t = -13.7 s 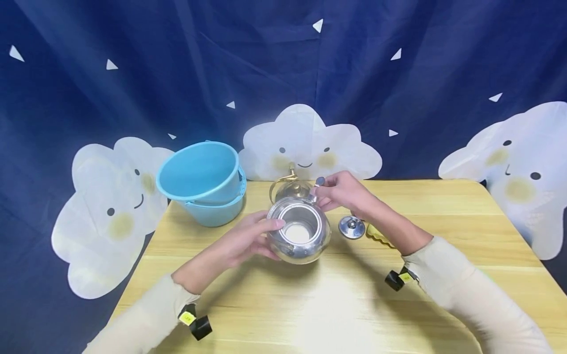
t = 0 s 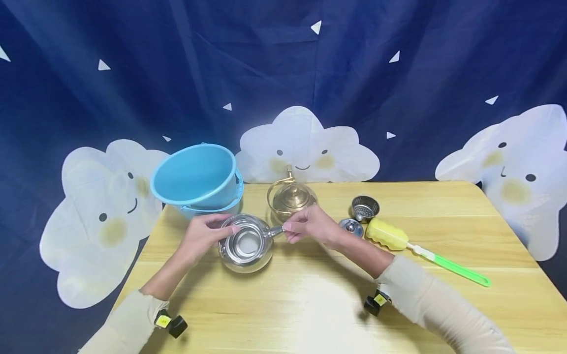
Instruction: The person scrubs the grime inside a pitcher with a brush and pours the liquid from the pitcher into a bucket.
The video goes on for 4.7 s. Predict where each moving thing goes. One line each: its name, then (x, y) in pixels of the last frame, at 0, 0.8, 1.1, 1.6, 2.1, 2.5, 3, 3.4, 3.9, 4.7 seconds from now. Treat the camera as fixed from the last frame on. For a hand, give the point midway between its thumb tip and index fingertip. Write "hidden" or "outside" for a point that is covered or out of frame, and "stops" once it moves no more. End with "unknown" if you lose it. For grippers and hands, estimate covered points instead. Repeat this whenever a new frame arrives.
left hand: (232, 223) (228, 223) (227, 222) (222, 218) (222, 217) (220, 221) (214, 221) (218, 217) (236, 208) (257, 197)
right hand: (282, 230) (279, 230) (279, 229) (279, 233) (281, 232) (285, 231) (289, 231) (293, 226) (299, 208) (297, 194)

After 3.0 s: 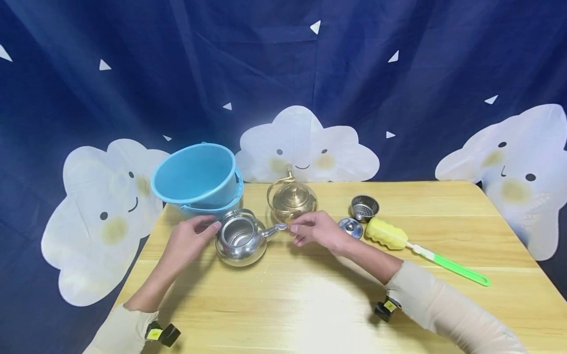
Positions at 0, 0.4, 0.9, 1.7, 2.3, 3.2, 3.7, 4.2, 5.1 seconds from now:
gold teapot: (293, 205) (293, 205) (293, 205) (293, 205) (293, 205) (292, 206) (297, 211) (302, 219) (307, 233)
gold teapot lid: (294, 197) (294, 197) (294, 197) (294, 197) (294, 197) (292, 199) (297, 203) (302, 210) (308, 224)
left hand: (214, 220) (218, 216) (235, 207) (257, 196) (266, 192) (269, 193) (273, 195) (277, 199) (284, 206)
right hand: (288, 230) (293, 225) (298, 207) (296, 193) (291, 190) (290, 190) (296, 195) (300, 202) (306, 216)

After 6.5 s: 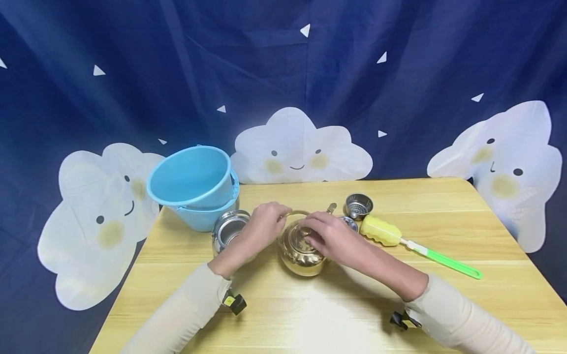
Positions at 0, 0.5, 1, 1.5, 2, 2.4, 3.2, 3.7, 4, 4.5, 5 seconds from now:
gold teapot lid: (304, 239) (305, 243) (305, 244) (307, 243) (313, 237) (321, 233) (340, 225) (354, 216) (360, 213) (369, 212) (376, 210)
right hand: (301, 233) (301, 239) (302, 238) (306, 236) (312, 232) (318, 229) (340, 220) (354, 212) (362, 209) (370, 207) (377, 205)

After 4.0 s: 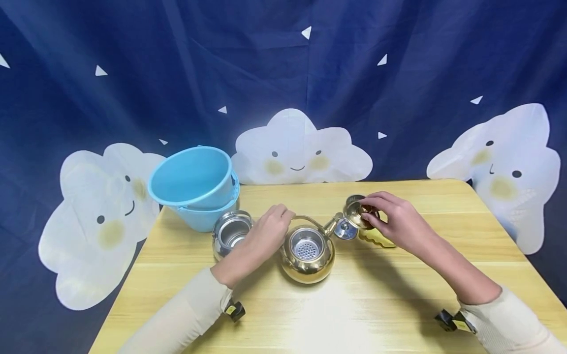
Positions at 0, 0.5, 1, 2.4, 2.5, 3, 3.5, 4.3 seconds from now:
gold teapot lid: (361, 214) (369, 213) (376, 211) (387, 210) (388, 210) (389, 212) (391, 215) (394, 217)
right hand: (362, 209) (370, 208) (377, 206) (390, 205) (390, 205) (393, 208) (395, 210) (397, 213)

